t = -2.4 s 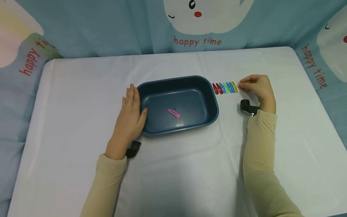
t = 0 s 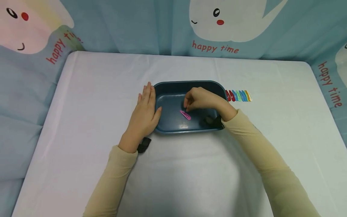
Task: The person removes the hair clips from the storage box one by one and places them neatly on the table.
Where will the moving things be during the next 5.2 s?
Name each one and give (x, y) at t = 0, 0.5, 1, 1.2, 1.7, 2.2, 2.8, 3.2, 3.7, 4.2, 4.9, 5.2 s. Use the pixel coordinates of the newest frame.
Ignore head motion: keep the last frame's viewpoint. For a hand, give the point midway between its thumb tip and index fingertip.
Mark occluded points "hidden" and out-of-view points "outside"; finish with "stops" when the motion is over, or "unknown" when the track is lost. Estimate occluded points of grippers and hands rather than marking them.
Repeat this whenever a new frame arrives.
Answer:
pink hair clip: (185, 115) (186, 116) (186, 116) (186, 116) (186, 113) (185, 109) (193, 105) (202, 102) (213, 101) (221, 99) (229, 100) (235, 100)
right hand: (183, 109) (182, 113) (183, 115) (183, 115) (183, 111) (184, 108) (192, 104) (202, 102) (213, 99) (222, 98) (230, 99) (235, 100)

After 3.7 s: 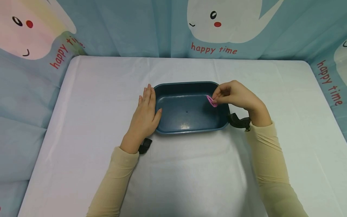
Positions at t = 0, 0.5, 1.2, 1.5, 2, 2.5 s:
pink hair clip: (212, 101) (221, 99) (229, 101) (234, 100) (244, 99) (252, 96)
right hand: (212, 100) (221, 99) (229, 99) (234, 99) (244, 99) (251, 94)

